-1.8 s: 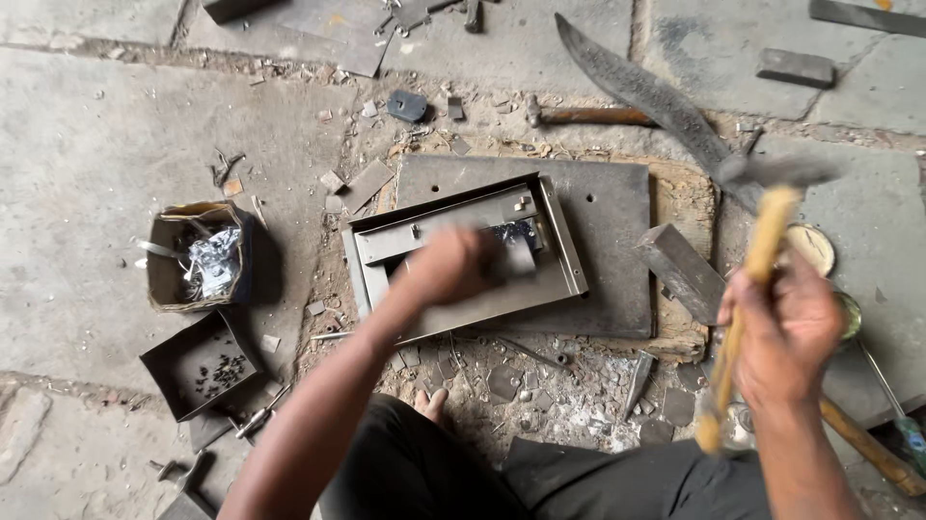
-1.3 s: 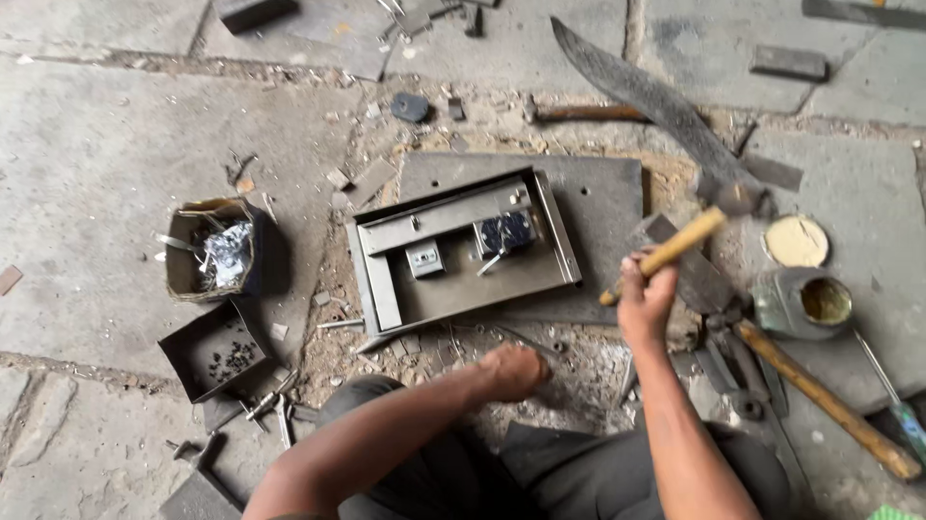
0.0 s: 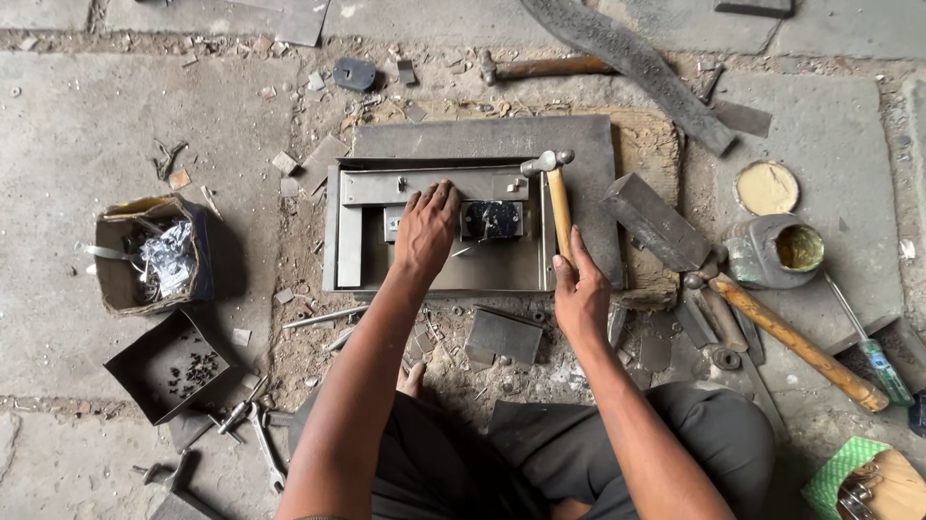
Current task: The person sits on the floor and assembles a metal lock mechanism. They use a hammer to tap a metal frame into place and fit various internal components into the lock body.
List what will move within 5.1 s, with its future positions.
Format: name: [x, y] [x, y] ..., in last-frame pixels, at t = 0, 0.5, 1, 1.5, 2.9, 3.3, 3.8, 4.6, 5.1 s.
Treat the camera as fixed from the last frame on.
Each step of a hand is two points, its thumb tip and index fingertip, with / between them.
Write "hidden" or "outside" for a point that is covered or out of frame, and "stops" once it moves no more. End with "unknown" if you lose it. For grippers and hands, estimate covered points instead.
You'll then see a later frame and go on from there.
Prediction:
ball-peen hammer with light wooden handle: [560, 214] [566, 208] [562, 215] [524, 203] [703, 352] stops
rectangular metal lock body: [441, 227] [439, 225] [429, 227] [419, 231] [450, 232] [453, 228] [452, 228] [468, 229] [466, 229]
left hand: [450, 212]/[451, 185] [447, 206]/[450, 182] [444, 205]/[451, 181] [447, 206]/[449, 182] [356, 192]/[324, 185] [354, 189]/[338, 184] [384, 215]/[319, 173] [392, 211]/[332, 167] [390, 213]/[321, 169]
right hand: [556, 259]/[575, 228] [566, 256]/[585, 218] [566, 218]/[550, 192] [544, 192]/[525, 172] [559, 254]/[579, 233] [559, 257]/[572, 248] [560, 257]/[575, 238] [569, 236]/[581, 216] [569, 232]/[584, 212]

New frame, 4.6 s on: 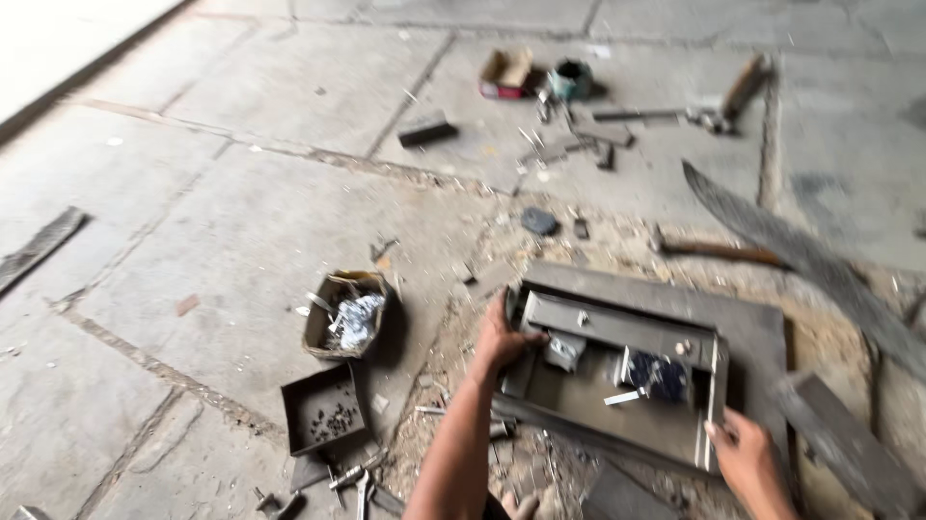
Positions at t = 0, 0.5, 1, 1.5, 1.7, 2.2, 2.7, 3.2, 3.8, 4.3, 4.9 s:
bunch of keys: [635, 390] [635, 390] [635, 390] [635, 390] [635, 390] [635, 390] [635, 390] [649, 398] [647, 389] [651, 394] [654, 396]
left hand: [542, 336]/[504, 285] [541, 337]/[495, 283] [535, 330]/[486, 278] [528, 342]/[493, 293] [543, 343]/[500, 286] [558, 344]/[504, 292] [541, 342]/[513, 284] [545, 343]/[513, 283] [543, 338]/[505, 281] [549, 341]/[500, 284] [550, 339]/[510, 283]
right hand: [706, 422]/[721, 407] [706, 418]/[724, 403] [696, 411]/[716, 396] [704, 423]/[719, 405] [709, 430]/[716, 415] [716, 432]/[734, 417] [718, 420]/[745, 402] [680, 377]/[686, 385] [669, 359]/[699, 386] [675, 369]/[707, 378] [676, 366]/[694, 398]

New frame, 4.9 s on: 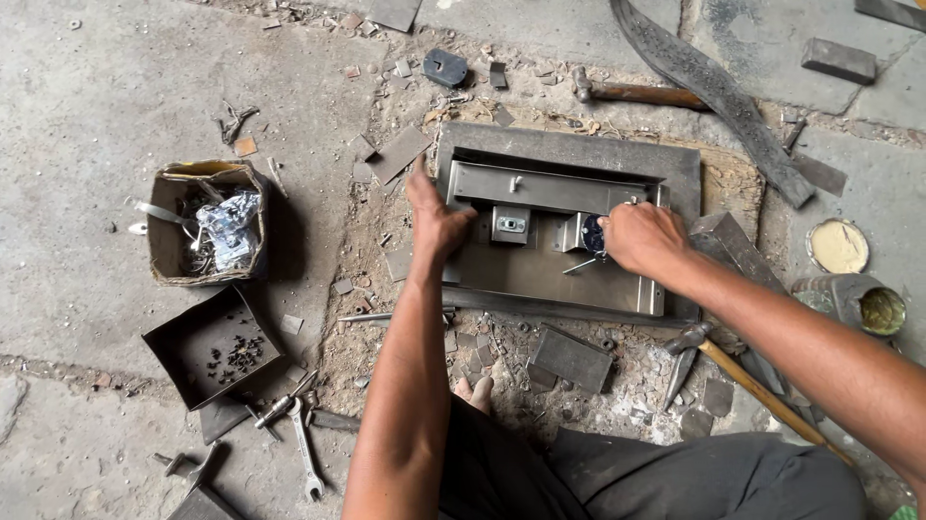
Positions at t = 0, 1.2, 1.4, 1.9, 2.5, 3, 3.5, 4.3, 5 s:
rectangular metal lock body: [554, 234] [558, 236] [557, 236] [566, 243] [568, 246] [566, 243] [573, 240] [577, 246] [565, 248]
bunch of keys: [595, 256] [601, 261] [603, 260] [595, 265] [606, 272] [609, 267] [615, 270] [621, 274] [612, 275]
left hand: [477, 213]/[421, 150] [473, 216]/[438, 153] [474, 218]/[437, 153] [485, 224]/[434, 164] [496, 220]/[438, 158] [488, 224]/[439, 159] [513, 231]/[443, 165] [497, 227]/[446, 166] [486, 228]/[440, 170]
right hand: [610, 221]/[627, 249] [641, 236]/[645, 250] [627, 234]/[646, 235] [603, 226]/[627, 243] [614, 247]/[643, 255] [647, 233]/[660, 243] [623, 238]/[648, 257] [641, 247]/[661, 260] [642, 247]/[658, 249]

